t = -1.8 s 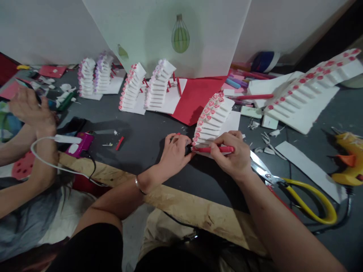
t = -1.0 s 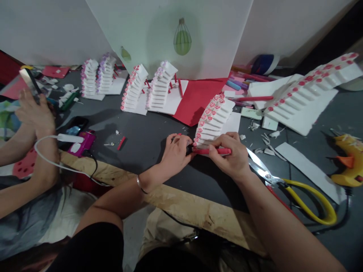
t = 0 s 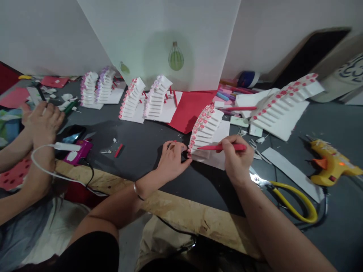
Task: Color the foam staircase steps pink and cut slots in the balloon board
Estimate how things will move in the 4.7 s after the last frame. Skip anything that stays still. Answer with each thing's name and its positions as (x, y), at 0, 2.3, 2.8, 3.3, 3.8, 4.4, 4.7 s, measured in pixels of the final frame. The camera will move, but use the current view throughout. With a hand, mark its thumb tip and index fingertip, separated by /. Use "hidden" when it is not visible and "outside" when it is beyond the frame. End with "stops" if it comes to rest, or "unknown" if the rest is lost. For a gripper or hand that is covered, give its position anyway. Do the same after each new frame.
white foam staircase with pink swirls: (208, 133) (180, 154) (206, 128) (203, 127) (203, 125) (218, 116) (217, 118)
pink-red marker pen: (222, 147) (221, 134) (254, 131) (250, 130) (250, 133) (253, 128) (251, 128)
left hand: (189, 158)/(186, 151) (170, 148)/(166, 141) (168, 144)/(162, 152) (84, 256)/(62, 264) (218, 183)/(208, 199) (201, 156)/(198, 151) (202, 135)/(202, 150)
right hand: (222, 141)/(220, 149) (210, 141)/(215, 128) (238, 129)/(251, 121) (235, 130)/(245, 121) (237, 129)/(243, 126) (241, 120)/(248, 118) (236, 122)/(244, 122)

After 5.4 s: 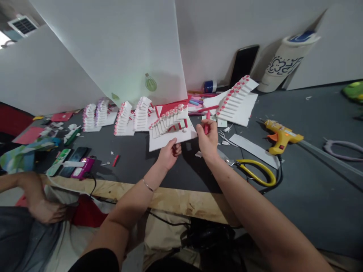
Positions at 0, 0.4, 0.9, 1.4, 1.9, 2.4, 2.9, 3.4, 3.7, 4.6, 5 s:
white foam staircase with pink swirls: (170, 127) (160, 123) (167, 128) stops
pink-red marker pen: (207, 125) (214, 121) (209, 123) (202, 131) (202, 132) (197, 131) (199, 134) (199, 131) (201, 132) stops
left hand: (179, 138)/(174, 145) (166, 139)/(163, 146) (175, 139)/(174, 142) (175, 139)/(175, 142) stops
right hand: (198, 125)/(202, 124) (206, 122)/(209, 122) (200, 124)/(206, 121) (203, 127)/(201, 129) (200, 129)/(200, 131) (197, 129)/(197, 130) (197, 131)/(196, 133) (197, 129)/(197, 131) (200, 130)/(199, 132) (199, 131)/(197, 133) (198, 132)/(196, 134)

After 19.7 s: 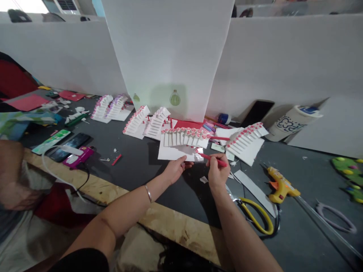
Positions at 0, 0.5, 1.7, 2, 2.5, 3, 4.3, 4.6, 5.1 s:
white foam staircase with pink swirls: (183, 144) (183, 144) (182, 145) (181, 143) (188, 144) hidden (180, 154) (178, 157) (181, 158)
pink-red marker pen: (213, 159) (210, 159) (211, 160) (219, 159) (234, 156) (232, 156) (203, 166) (215, 166) (205, 165)
left hand: (188, 155)/(188, 158) (189, 156)/(189, 159) (188, 156)/(188, 158) (183, 155)/(184, 154) (182, 155)/(182, 148) unknown
right hand: (212, 156)/(210, 158) (210, 156)/(209, 157) (211, 157)/(209, 158) (222, 157)/(221, 159) (230, 154)/(231, 149) (229, 153)/(229, 148) (192, 180)/(195, 175) (201, 177)/(204, 175) (192, 176)/(197, 173)

